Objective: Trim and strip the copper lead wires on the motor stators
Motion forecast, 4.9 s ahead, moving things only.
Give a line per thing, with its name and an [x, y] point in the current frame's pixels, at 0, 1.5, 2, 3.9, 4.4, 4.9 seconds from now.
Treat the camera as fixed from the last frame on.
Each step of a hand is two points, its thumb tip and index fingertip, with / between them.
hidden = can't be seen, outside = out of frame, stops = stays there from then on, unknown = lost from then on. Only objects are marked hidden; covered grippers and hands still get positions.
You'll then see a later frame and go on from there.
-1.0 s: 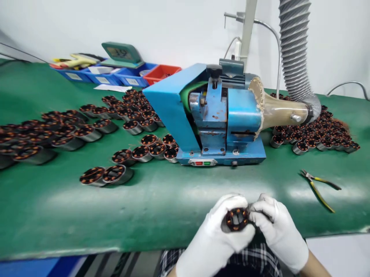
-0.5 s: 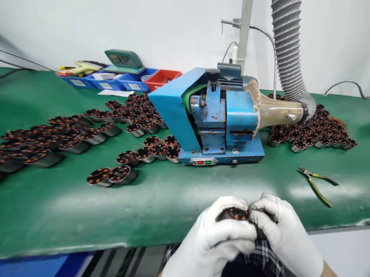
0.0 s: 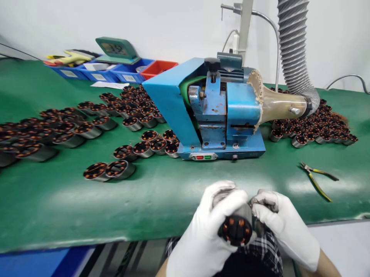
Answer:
yellow-handled cutting pliers: [313, 175] [302, 204] [265, 224] [317, 181] stops
copper-wound motor stator: [236, 223] [243, 213] [245, 217] [249, 215] [256, 231] hidden
left hand: [238, 227]/[244, 202] [243, 216]/[250, 218] [245, 215]/[250, 217] unknown
right hand: [249, 207]/[254, 222] [292, 209]/[289, 199] [261, 234]/[252, 228] [255, 207]/[253, 212] [270, 206]/[270, 204] [286, 178]/[281, 183]

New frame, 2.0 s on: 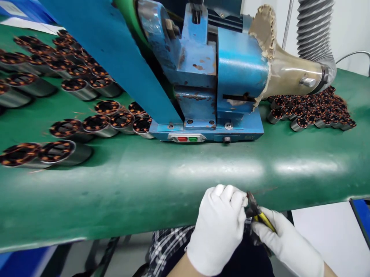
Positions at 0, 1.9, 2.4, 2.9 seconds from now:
yellow-handled cutting pliers: [258, 215] [341, 176] stops
copper-wound motor stator: [236, 206] [246, 220] [256, 243] hidden
right hand: [252, 223]/[243, 215] [255, 209]/[252, 216] [275, 208]/[275, 204] [304, 174]/[292, 177]

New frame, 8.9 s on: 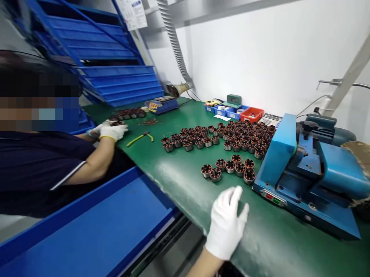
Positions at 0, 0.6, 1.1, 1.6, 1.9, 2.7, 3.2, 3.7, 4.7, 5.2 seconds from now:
copper-wound motor stator: [216, 175] [283, 258] [290, 263] [291, 267] [291, 268] [295, 273] [295, 273] [294, 273] [288, 270] outside
left hand: [245, 206]/[242, 190] [269, 257]/[282, 248] outside/[292, 235] outside/[294, 236] outside/[294, 244] outside/[303, 253] outside/[303, 251] outside/[304, 245] outside/[300, 259] outside/[314, 241]

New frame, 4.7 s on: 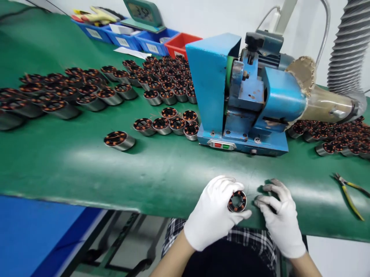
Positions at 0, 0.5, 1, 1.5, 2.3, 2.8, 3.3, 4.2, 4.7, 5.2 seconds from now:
yellow-handled cutting pliers: [347, 189] [347, 189] [347, 189] [347, 189] [347, 189] [347, 189] [347, 189] [346, 184] [289, 242] [274, 229]
copper-wound motor stator: [236, 202] [252, 215] [246, 207] [247, 205] [241, 228] [244, 207] [246, 210] [246, 203] [252, 210] [252, 212]
left hand: [249, 213]/[244, 193] [271, 245]/[254, 177] [245, 206]/[251, 205] [244, 204]/[248, 204] [242, 232]/[256, 225] [248, 226]/[258, 210] unknown
right hand: [262, 198]/[259, 200] [253, 220]/[244, 193] [255, 198]/[257, 210] [259, 205]/[247, 203] [260, 211]/[262, 224] [263, 209]/[261, 220] [260, 202]/[256, 213] [338, 186]/[351, 182] [287, 249]/[278, 241] [266, 243]/[260, 236]

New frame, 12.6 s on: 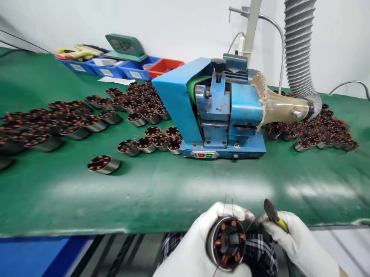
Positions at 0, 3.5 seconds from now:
copper-wound motor stator: [146, 145] [160, 201]
left hand: [244, 260]/[243, 223] [177, 198]/[178, 194]

